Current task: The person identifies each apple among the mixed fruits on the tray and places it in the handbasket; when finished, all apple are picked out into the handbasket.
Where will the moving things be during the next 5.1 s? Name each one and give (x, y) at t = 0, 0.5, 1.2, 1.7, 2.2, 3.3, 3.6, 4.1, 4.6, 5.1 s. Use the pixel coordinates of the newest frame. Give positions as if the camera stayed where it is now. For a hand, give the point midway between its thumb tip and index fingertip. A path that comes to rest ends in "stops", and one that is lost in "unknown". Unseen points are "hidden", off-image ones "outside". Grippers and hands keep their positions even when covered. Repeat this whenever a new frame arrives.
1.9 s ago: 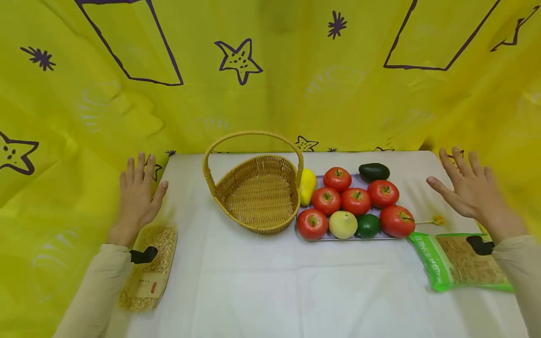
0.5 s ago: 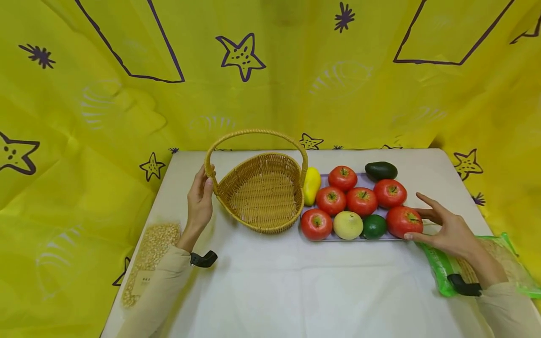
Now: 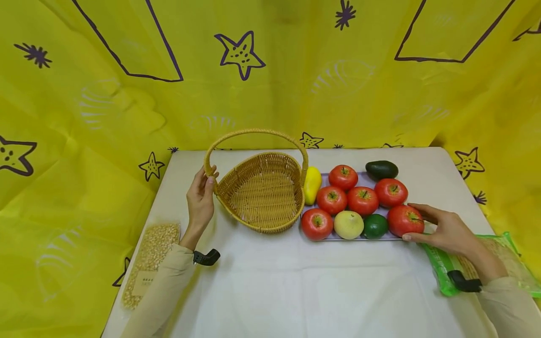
red apple: (405, 221) (407, 220) (396, 202) (356, 197) (320, 197) (261, 181) (258, 176) (253, 174) (251, 178) (250, 181)
right hand: (413, 223) (414, 222) (406, 204) (363, 197) (325, 196) (263, 181) (260, 176) (256, 175) (254, 180) (252, 182)

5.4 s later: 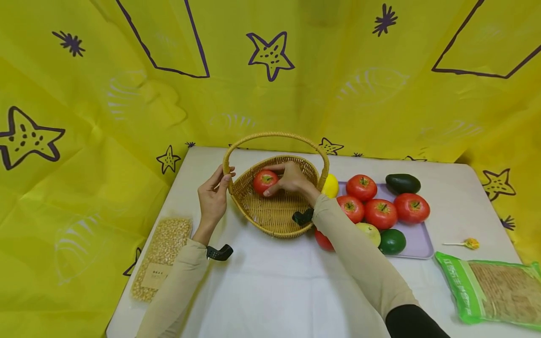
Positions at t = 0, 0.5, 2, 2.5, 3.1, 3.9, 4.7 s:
red apple: (411, 208) (411, 208) (411, 208) (411, 208) (411, 208) (416, 212) (422, 215)
right hand: (268, 182) (267, 182) (358, 192) (408, 183) (421, 193) (417, 208) (422, 211)

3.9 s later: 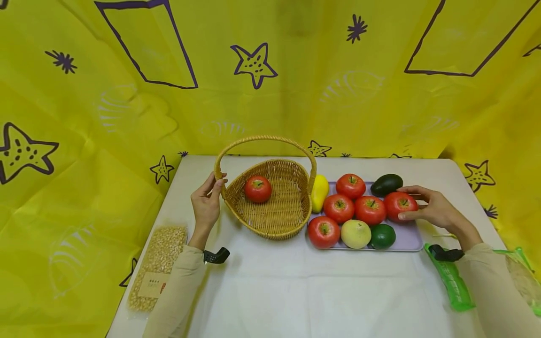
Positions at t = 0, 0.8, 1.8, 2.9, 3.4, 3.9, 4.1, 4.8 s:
red apple: (401, 207) (406, 209) (375, 193) (302, 198) (285, 191) (276, 188) (273, 185) (276, 172)
right hand: (405, 203) (409, 206) (380, 190) (305, 196) (287, 188) (277, 185) (274, 182) (277, 170)

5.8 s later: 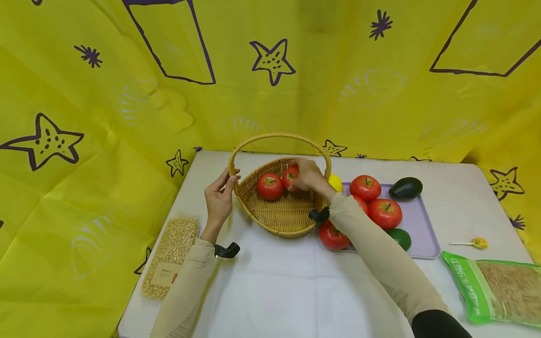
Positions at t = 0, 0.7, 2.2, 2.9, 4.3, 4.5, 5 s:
red apple: (385, 214) (385, 214) (385, 214) (385, 214) (389, 213) (392, 212) (388, 202)
right hand: (293, 177) (294, 176) (338, 189) (388, 204) (392, 209) (396, 207) (393, 197)

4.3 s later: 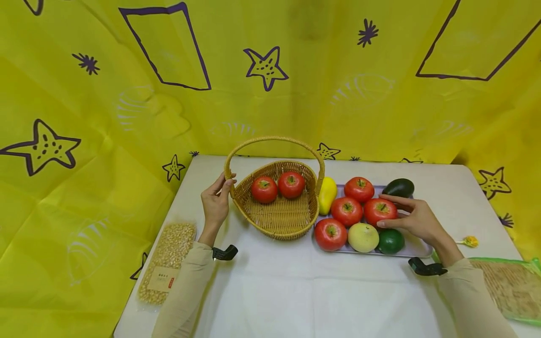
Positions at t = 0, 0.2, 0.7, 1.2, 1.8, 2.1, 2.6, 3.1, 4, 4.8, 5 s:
red apple: (380, 212) (383, 211) (378, 201) (357, 195) (321, 198) (304, 201) (280, 200) (271, 198) (264, 210) (264, 213) (265, 215)
right hand: (385, 209) (388, 207) (384, 198) (364, 192) (328, 195) (311, 199) (286, 198) (275, 196) (268, 209) (266, 213) (267, 214)

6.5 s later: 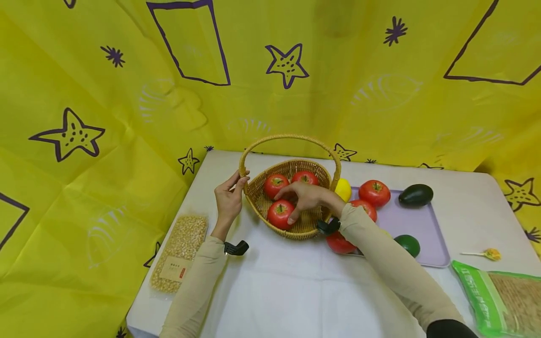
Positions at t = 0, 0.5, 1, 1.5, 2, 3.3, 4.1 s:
red apple: (341, 243) (341, 243) (341, 243) (341, 243) (346, 238) (347, 236) (340, 211)
right hand: (285, 211) (303, 205) (340, 215) (349, 232) (345, 240) (348, 237) (341, 211)

